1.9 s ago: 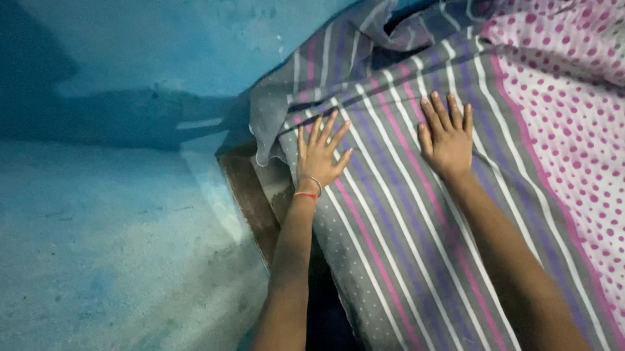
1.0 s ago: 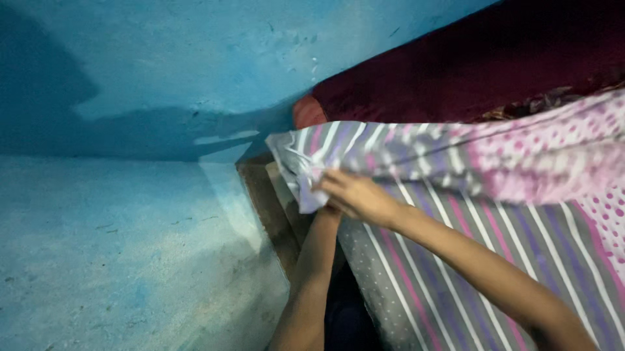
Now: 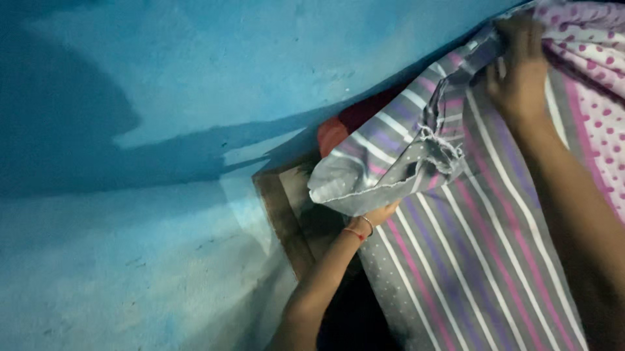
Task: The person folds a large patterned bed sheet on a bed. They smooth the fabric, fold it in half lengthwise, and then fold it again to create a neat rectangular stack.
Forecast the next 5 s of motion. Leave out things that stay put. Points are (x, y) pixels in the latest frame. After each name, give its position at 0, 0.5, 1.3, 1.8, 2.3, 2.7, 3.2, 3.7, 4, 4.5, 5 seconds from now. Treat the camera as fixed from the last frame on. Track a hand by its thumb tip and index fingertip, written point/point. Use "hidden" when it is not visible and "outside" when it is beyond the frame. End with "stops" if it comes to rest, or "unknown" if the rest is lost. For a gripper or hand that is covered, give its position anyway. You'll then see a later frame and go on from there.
striped and polka-dot bed sheet: (488, 185) (479, 192) (473, 188) (477, 191) (490, 205) (471, 194) (463, 193) (468, 179) (490, 180) (497, 209) (541, 224)
left hand: (410, 209)/(400, 179) (316, 140)/(325, 136) (338, 139)/(348, 139) (387, 171)/(363, 142) (351, 189)/(347, 166) (335, 163)/(320, 139) (313, 152)/(308, 146) (296, 154)/(291, 150) (398, 143)/(401, 131) (494, 176)/(511, 149) (497, 173)/(513, 143)
right hand: (497, 68)/(504, 26) (454, 123)/(455, 103) (450, 101)/(448, 88) (440, 105)/(448, 102) (464, 98)/(510, 108) (450, 88)/(467, 54) (461, 66)/(469, 59) (374, 124)/(372, 104) (403, 121)/(408, 90) (557, 182)/(580, 168) (530, 180)/(556, 161)

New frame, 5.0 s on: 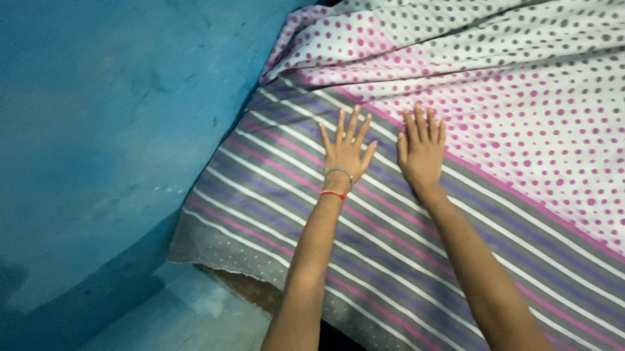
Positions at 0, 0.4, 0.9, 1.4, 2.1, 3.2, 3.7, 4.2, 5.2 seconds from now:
striped and polka-dot bed sheet: (449, 156) (449, 156) (449, 156) (449, 156) (456, 148) (402, 121) (416, 129) (476, 166) outside
left hand: (376, 143)/(370, 113) (368, 142)/(362, 112) (363, 145)/(358, 115) (369, 63)/(358, 39) (381, 64)/(363, 6) (354, 30)/(338, 4) (346, 79)/(342, 54) (438, 131)/(443, 109) (611, 280)/outside
right hand: (400, 134)/(407, 109) (393, 133)/(400, 110) (388, 136)/(396, 113) (390, 141)/(398, 118) (394, 149)/(401, 127) (392, 29)/(404, 15) (395, 78)/(394, 67) outside outside

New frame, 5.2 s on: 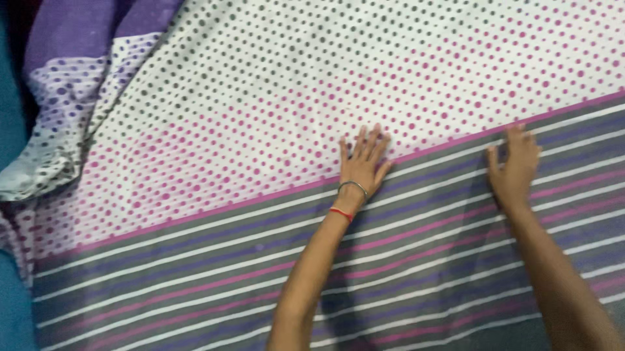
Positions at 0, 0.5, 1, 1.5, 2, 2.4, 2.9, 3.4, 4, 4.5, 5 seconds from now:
left hand: (378, 159)/(373, 132) (386, 159)/(381, 133) (385, 160)/(381, 135) (386, 160)/(382, 134) (387, 158)/(382, 133) (389, 157)/(384, 132) (387, 157)/(382, 131) (386, 160)/(380, 134) (320, 93)/(308, 67) (298, 71)/(284, 47) (298, 74)/(286, 50)
right hand: (489, 148)/(503, 127) (500, 150)/(507, 129) (498, 152)/(506, 131) (501, 151)/(508, 130) (503, 130)/(513, 127) (505, 120)/(512, 116) (437, 64)/(439, 40) (438, 66)/(439, 43) (432, 64)/(434, 42) (430, 58)/(433, 38) (432, 58)/(435, 37)

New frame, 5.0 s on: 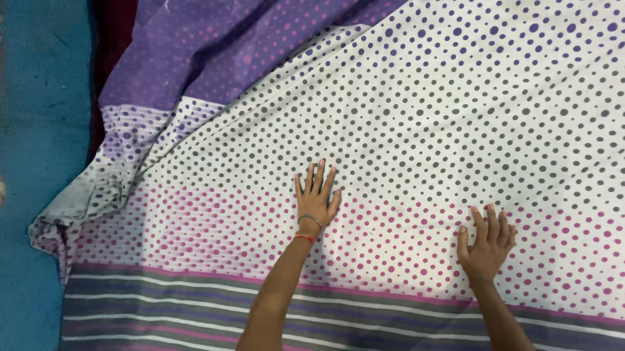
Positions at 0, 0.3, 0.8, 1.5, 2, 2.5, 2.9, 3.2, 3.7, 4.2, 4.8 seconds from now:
striped and polka-dot bed sheet: (361, 166) (361, 166) (361, 166) (349, 160) (345, 148) (345, 148) (345, 148) (345, 148) (345, 148) (345, 148) (336, 71)
left hand: (337, 191)/(334, 167) (337, 191)/(334, 167) (337, 190)/(334, 167) (336, 189)/(333, 166) (336, 193)/(332, 168) (336, 190)/(331, 166) (334, 190)/(331, 167) (337, 190)/(332, 167) (280, 70)/(265, 52) (273, 78)/(259, 54) (239, 37)/(235, 30)
right hand: (464, 228)/(475, 211) (468, 228)/(481, 212) (341, 133)/(345, 112) (413, 85)/(431, 63) (389, 85)/(398, 60) (392, 80)/(399, 55) (392, 82)/(400, 57) (393, 81)/(399, 57) (392, 84)/(399, 59) (393, 74)/(401, 56) (371, 20)/(372, 1)

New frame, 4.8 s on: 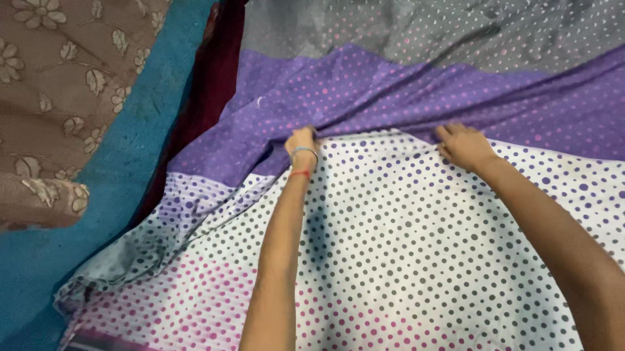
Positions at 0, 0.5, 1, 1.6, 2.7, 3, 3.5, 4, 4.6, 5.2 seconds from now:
striped and polka-dot bed sheet: (381, 171) (389, 172) (422, 172) (401, 183) (389, 177) (393, 172) (412, 133) stops
left hand: (314, 135)/(312, 129) (292, 107)/(276, 90) (418, 194)/(418, 165) (353, 134)/(342, 116) (354, 137)/(342, 117) (356, 140)/(342, 117) (355, 142)/(341, 121) (345, 122)/(346, 98) (422, 81)/(368, 60) unknown
right hand: (439, 148)/(440, 133) (466, 153)/(458, 132) (601, 193)/outside (390, 144)/(396, 117) (401, 112)/(410, 86) (468, 108)/(492, 71) (460, 119)/(477, 82) (458, 118)/(476, 81) (459, 119)/(477, 78) (472, 109)/(472, 92)

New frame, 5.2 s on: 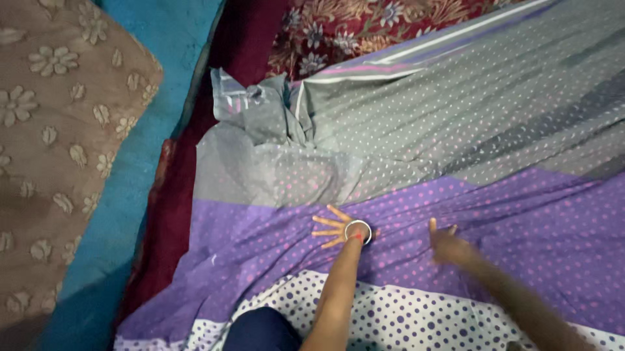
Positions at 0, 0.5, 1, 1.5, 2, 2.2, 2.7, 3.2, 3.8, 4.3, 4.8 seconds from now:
striped and polka-dot bed sheet: (391, 224) (378, 216) (383, 222) (383, 223) (416, 238) (402, 229) (397, 244) (379, 213) (393, 213) (394, 202) (397, 207)
right hand: (432, 253)/(432, 232) (426, 138)/(428, 124) (576, 24)/(575, 27) (497, 139)/(499, 122) (437, 147)/(445, 111) (462, 98)/(469, 87) (467, 198)/(460, 185) (443, 90)/(452, 70) (467, 171)/(489, 150) (410, 151)/(418, 133) (567, 178)/(587, 170)

